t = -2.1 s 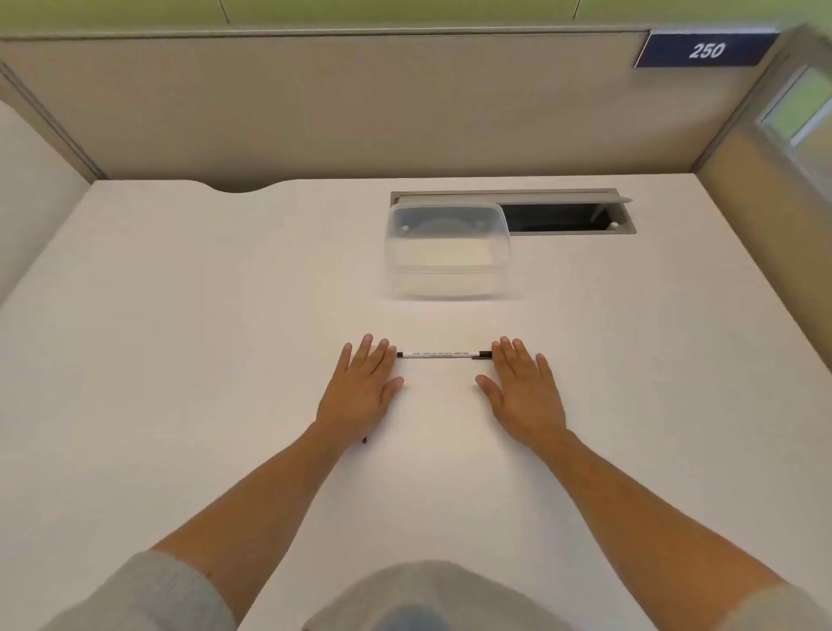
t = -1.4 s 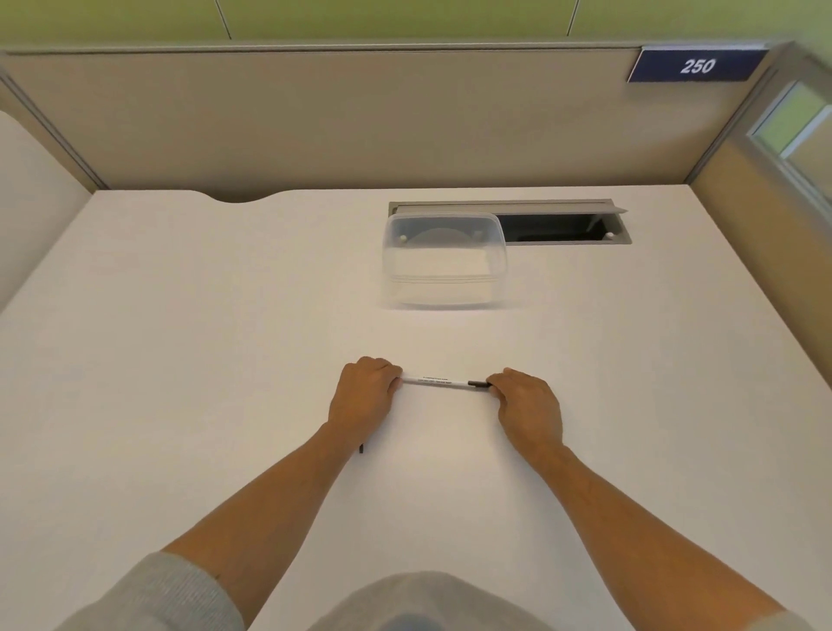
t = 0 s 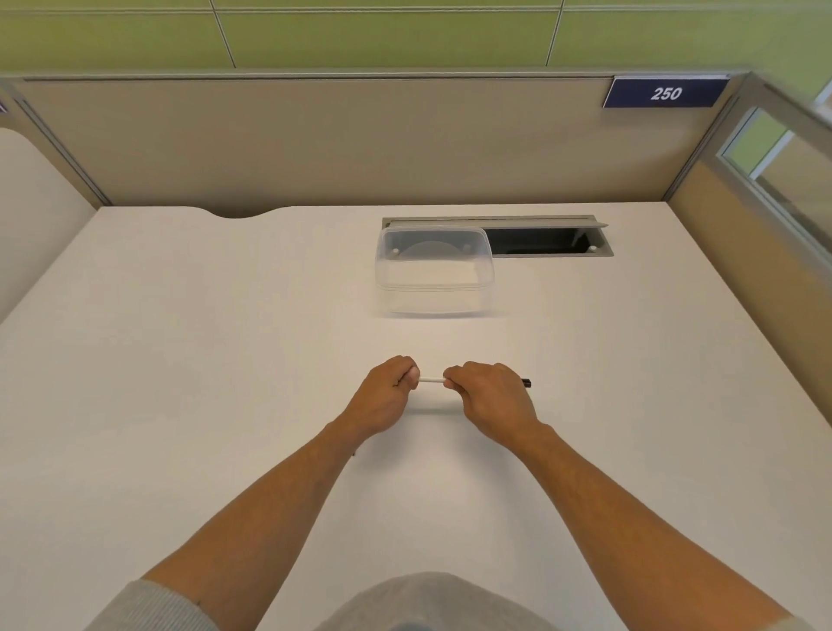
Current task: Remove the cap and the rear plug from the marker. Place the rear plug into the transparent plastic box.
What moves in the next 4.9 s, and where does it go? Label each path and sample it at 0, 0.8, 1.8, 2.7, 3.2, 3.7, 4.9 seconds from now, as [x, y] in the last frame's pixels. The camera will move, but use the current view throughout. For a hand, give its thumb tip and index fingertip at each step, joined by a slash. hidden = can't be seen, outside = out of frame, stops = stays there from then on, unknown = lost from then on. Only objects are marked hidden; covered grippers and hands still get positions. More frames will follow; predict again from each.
short black rear plug: hidden [418, 379] [422, 379] [412, 372] [391, 364] [369, 371] [372, 373]
left hand: [413, 371]/[411, 389] [414, 366]/[412, 391] [422, 359]/[422, 391] [403, 356]/[398, 389] [383, 362]/[383, 369] [365, 374]/[364, 382] [425, 385]/[426, 381]

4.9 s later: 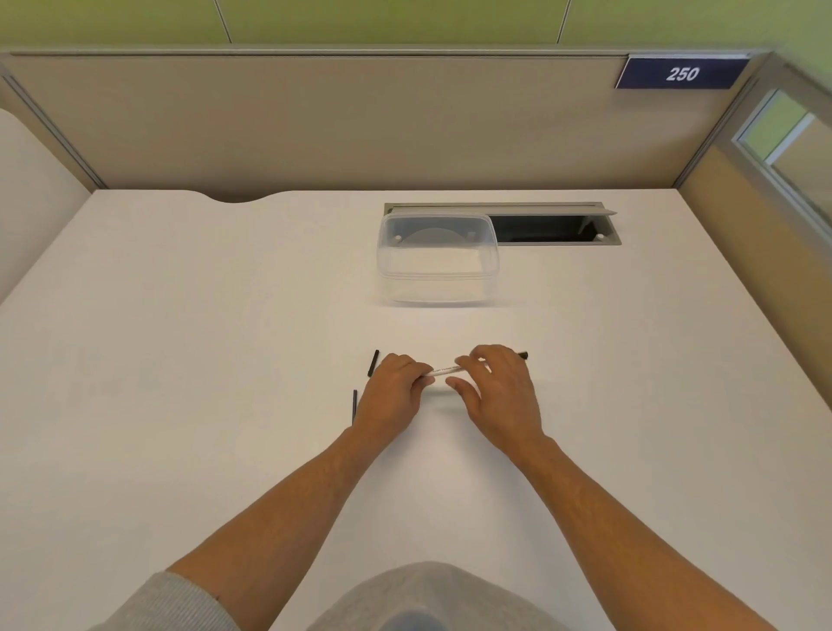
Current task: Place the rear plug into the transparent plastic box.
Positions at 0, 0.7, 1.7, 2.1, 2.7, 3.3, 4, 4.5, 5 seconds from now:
white marker with black cap: [474, 366] [492, 358] [466, 356] [469, 357] [467, 357] [483, 352] [510, 359] [514, 343] [496, 339]
thin dark ink refill: hidden hidden hidden hidden hidden [453, 378] [452, 378] [422, 345] [411, 247]
left hand: [428, 376]/[428, 371] [454, 394]/[434, 368] [451, 405]/[423, 362] [450, 405]/[424, 363] [449, 406]/[423, 363] [450, 404]/[425, 364] [443, 385]/[440, 387] [403, 358]/[401, 356] [410, 259]/[406, 240]
right hand: [455, 377]/[464, 364] [490, 351]/[485, 362] [463, 354]/[465, 365] [467, 356]/[469, 364] [464, 356]/[465, 363] [480, 351]/[479, 355] [509, 352]/[500, 360] [511, 335]/[501, 342] [492, 331]/[483, 340]

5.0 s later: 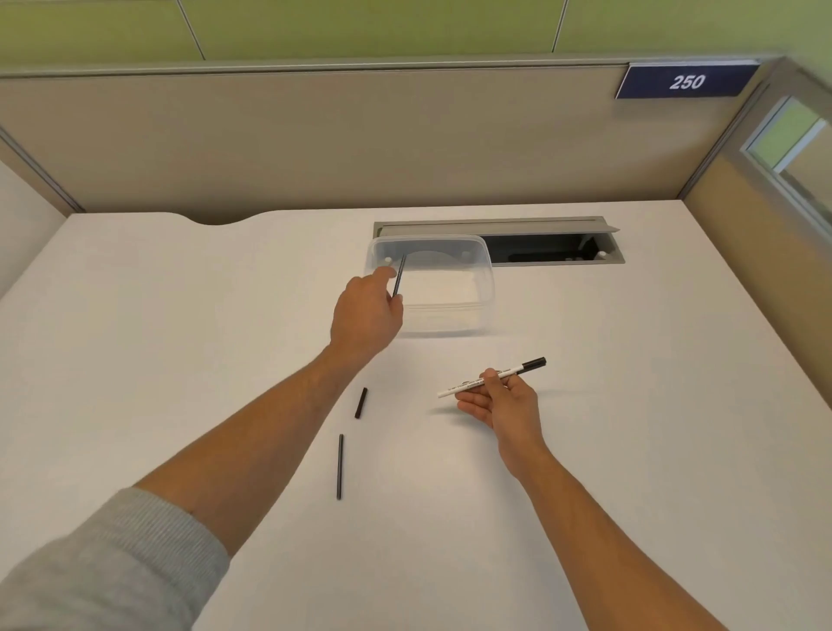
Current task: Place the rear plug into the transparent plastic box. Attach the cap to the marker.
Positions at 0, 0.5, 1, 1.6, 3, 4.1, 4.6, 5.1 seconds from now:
white marker with black cap: [491, 379] [482, 365] [481, 366] [487, 382] [487, 417] stops
thin dark ink refill: [341, 466] [341, 466] [341, 466] [341, 466] [362, 434] [404, 397] [415, 406] hidden
left hand: [397, 293]/[392, 272] [405, 283]/[406, 277] [415, 282]/[408, 278] [361, 311]/[356, 307] [353, 420]/[355, 428] [394, 393]/[393, 395] [425, 411]/[428, 407] [428, 419]/[438, 412]
right hand: [487, 370]/[478, 379] [478, 357]/[468, 366] [478, 357]/[468, 366] [482, 374]/[473, 382] [484, 411]/[474, 417] [488, 403]/[474, 405] stops

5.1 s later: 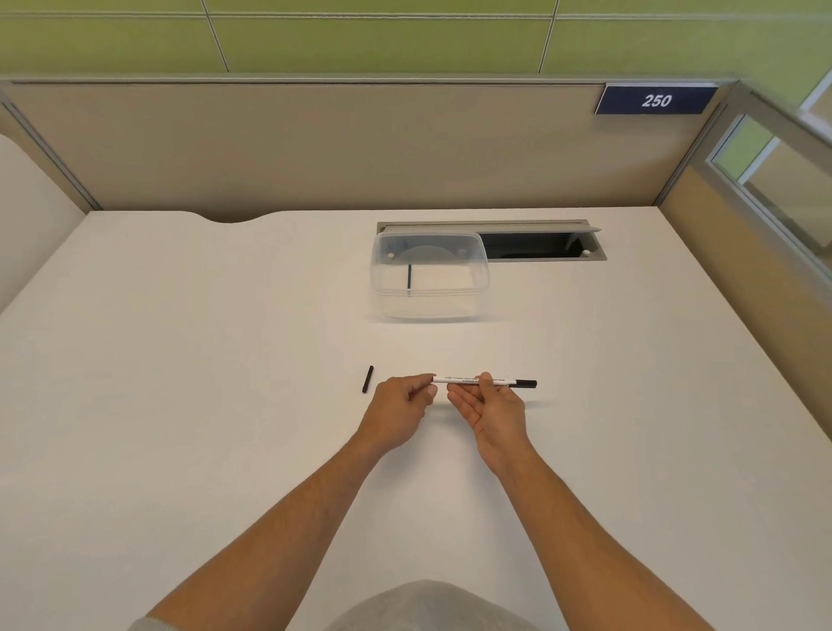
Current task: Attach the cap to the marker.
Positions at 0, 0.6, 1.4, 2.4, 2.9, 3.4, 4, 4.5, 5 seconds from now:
short black rear plug: [368, 379] [371, 380] [418, 378] [426, 388] [448, 405] [451, 408] [446, 420] [450, 414] hidden
left hand: [431, 387]/[440, 383] [364, 386]/[362, 388] [402, 383]/[409, 386] [425, 392]/[430, 390] [449, 415]/[456, 394] [449, 416]/[455, 401] [450, 432]/[454, 405] [448, 419]/[453, 405] [427, 395]/[428, 394]
right hand: [483, 375]/[469, 377] [484, 376]/[472, 378] [486, 375]/[473, 377] [481, 372]/[468, 379] [483, 370]/[467, 377] [480, 372]/[465, 379] [473, 375]/[458, 383] [476, 374]/[463, 382] [466, 374]/[465, 370]

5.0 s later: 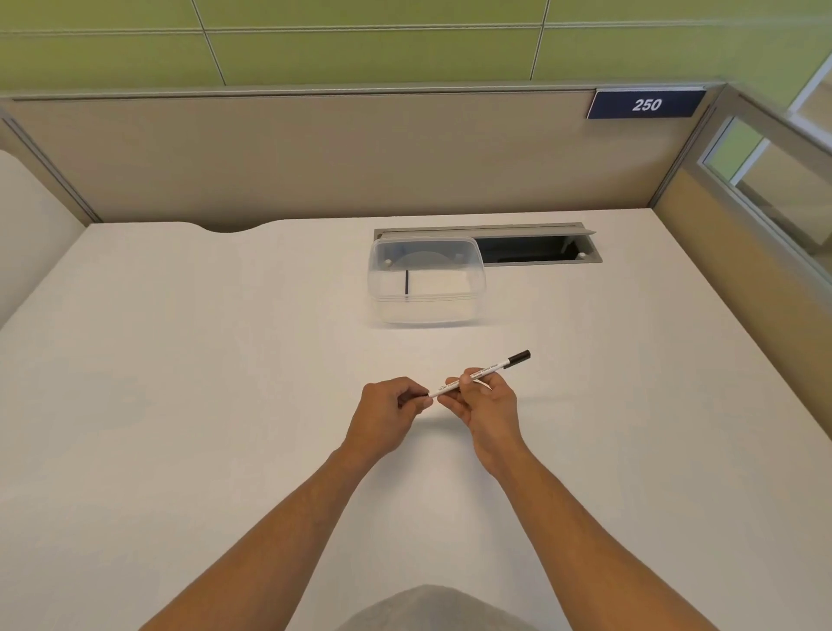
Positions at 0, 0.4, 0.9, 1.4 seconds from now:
white marker with black cap: [480, 375] [459, 384] [441, 377] [438, 377]
left hand: [426, 400]/[427, 398] [400, 393]/[403, 389] [384, 380]/[388, 375] [383, 379]/[388, 374]
right hand: [463, 378]/[463, 374] [482, 376]/[487, 369] [478, 380]/[476, 378] [472, 378]/[467, 377]

